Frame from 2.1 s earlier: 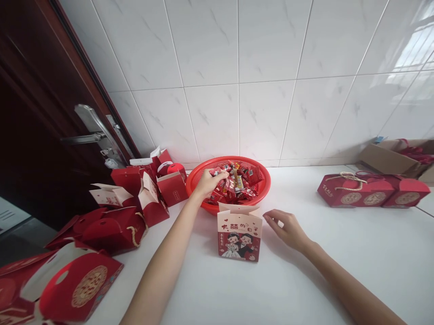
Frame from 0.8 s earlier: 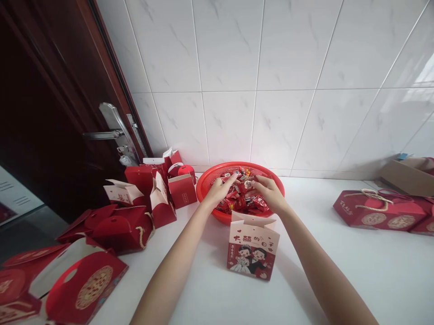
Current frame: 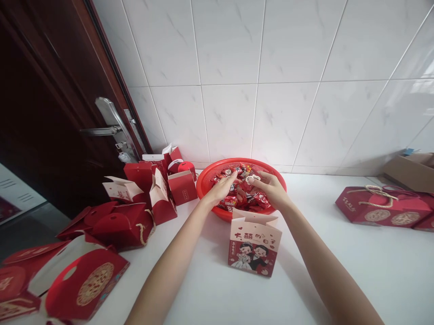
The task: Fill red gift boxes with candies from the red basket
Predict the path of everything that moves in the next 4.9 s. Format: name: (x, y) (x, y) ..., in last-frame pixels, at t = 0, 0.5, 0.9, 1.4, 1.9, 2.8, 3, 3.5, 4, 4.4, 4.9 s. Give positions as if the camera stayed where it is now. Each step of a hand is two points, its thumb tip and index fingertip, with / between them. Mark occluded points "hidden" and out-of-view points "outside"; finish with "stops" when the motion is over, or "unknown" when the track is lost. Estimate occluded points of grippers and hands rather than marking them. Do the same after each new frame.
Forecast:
dark red candy packet with round white label: (251, 180) (252, 179) (252, 179) (237, 173) (239, 175) (238, 175) (238, 175) (234, 172) (234, 177) (229, 172) (230, 175)
red and white candy packet: hidden hidden hidden hidden hidden (248, 183) (249, 182) (247, 179) (246, 179) (240, 182) (241, 183)
left hand: (242, 171)/(246, 181) (242, 182)/(242, 187) (241, 188)/(247, 184) (239, 170)/(237, 178) (242, 174)/(238, 181) (247, 183)/(242, 174) (246, 182)/(241, 171) (244, 179)/(239, 169) (247, 183)/(244, 172) (242, 178)/(237, 171) (242, 180)/(239, 172)
right hand: (247, 178)/(246, 178) (247, 180)/(247, 174) (247, 181)/(248, 176) (258, 190)/(255, 182) (254, 188)/(253, 181) (245, 175)/(251, 180) (248, 174)/(252, 182) (248, 175)/(251, 178) (245, 179)/(245, 180) (264, 191)/(257, 191) (261, 204)/(250, 201)

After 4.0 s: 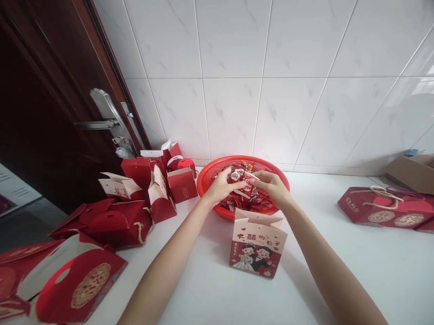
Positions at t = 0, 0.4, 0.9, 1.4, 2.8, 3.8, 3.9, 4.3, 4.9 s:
dark red candy packet with round white label: (237, 175) (231, 170) (232, 173) (233, 172) (234, 172) (229, 169) stops
left hand: (250, 182)/(246, 170) (245, 177)/(240, 169) (244, 179)/(241, 170) (245, 179)/(241, 169) (246, 180)/(242, 171) (241, 174)/(238, 168) stops
right hand: (248, 178)/(248, 179) (266, 190)/(259, 190) (262, 203)/(251, 200) (259, 197)/(243, 191) (258, 201)/(253, 204) (245, 209)/(241, 215) (245, 211)/(242, 215) (247, 213)/(241, 218) (247, 215)/(240, 219)

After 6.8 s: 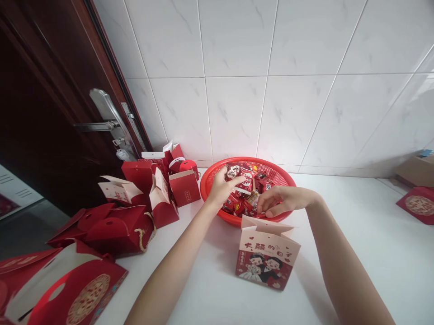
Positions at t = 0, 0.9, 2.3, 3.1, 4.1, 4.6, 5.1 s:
dark red candy packet with round white label: (233, 172) (233, 171) (232, 171) (224, 168) (225, 167) (247, 170) (238, 206)
red and white candy packet: (246, 181) (246, 182) (244, 180) (239, 174) (239, 173) (273, 187) hidden
dark red patterned candy packet: hidden hidden hidden (250, 178) (255, 174) (304, 186) (311, 211)
left hand: (247, 176)/(242, 171) (248, 176)/(242, 170) (246, 175)/(241, 170) (238, 170)/(232, 168) (239, 170)/(232, 165) (271, 184)/(260, 169) (270, 227)/(262, 207)
right hand: (267, 218)/(260, 216) (267, 196)/(262, 190) (249, 216)/(236, 222) (249, 186)/(245, 181) (258, 175)/(256, 169) (308, 184)/(309, 179) (312, 201)/(310, 206)

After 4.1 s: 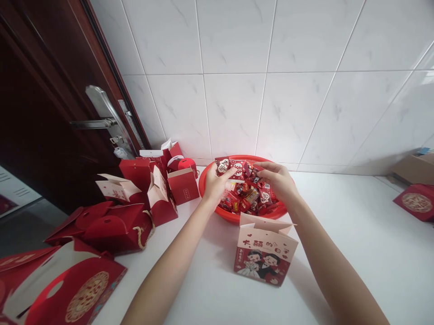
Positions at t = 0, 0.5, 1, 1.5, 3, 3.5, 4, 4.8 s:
red and cream gift box with bride and groom: (264, 254) (264, 254) (264, 254) (266, 251) (273, 275) (271, 267) (276, 272) (278, 275)
dark red candy packet with round white label: (223, 165) (245, 167) (236, 204) (249, 224) (256, 221) (248, 216) (254, 222) (260, 228)
red and white candy packet: (237, 171) (270, 184) hidden hidden hidden hidden hidden hidden
dark red patterned candy packet: (254, 172) (301, 183) (308, 208) (298, 216) (297, 213) (305, 228) (299, 221) hidden
left hand: (238, 168)/(231, 163) (268, 181)/(258, 166) (268, 224)/(260, 204) (248, 237)/(268, 226) (259, 235)/(247, 228) (258, 238)/(245, 225) (263, 247)/(247, 229) (269, 252)/(260, 237)
right hand: (256, 173)/(254, 167) (305, 181)/(306, 176) (309, 197)/(307, 203) (290, 204)/(284, 208) (290, 197)/(290, 202) (294, 211)/(296, 224) (298, 209)/(290, 218) (272, 221)/(285, 236)

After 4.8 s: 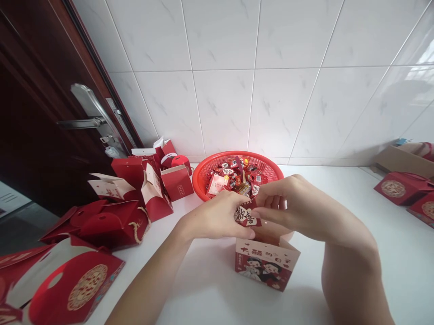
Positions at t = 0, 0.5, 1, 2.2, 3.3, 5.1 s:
red and cream gift box with bride and groom: (265, 258) (270, 259) (269, 260) (251, 230) (244, 212) hidden
dark red candy packet with round white label: (246, 216) (289, 225) hidden hidden hidden hidden
left hand: (255, 236)/(248, 224) (256, 261)/(254, 230) (256, 259)/(258, 231) (241, 207)/(240, 206) (224, 166)/(229, 166) (235, 169)/(233, 161)
right hand: (256, 208)/(267, 220) (301, 217)/(310, 234) (273, 234)/(279, 243) (275, 197)/(277, 203) (270, 169)/(264, 165) unknown

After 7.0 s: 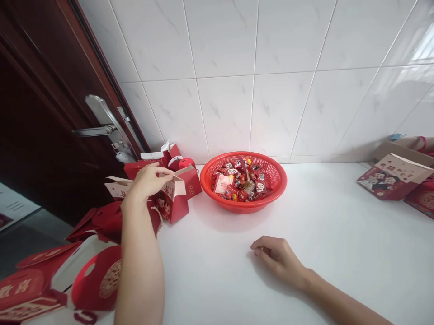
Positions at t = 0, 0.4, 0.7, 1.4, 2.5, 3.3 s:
red and cream gift box with two cartoon faces: (193, 209) (207, 215) (235, 229) (236, 234) stops
right hand: (259, 250)/(252, 253) (260, 248)/(252, 252) (262, 247)/(252, 250) (260, 178)/(259, 177) (254, 206)/(254, 201) (250, 208)/(243, 202)

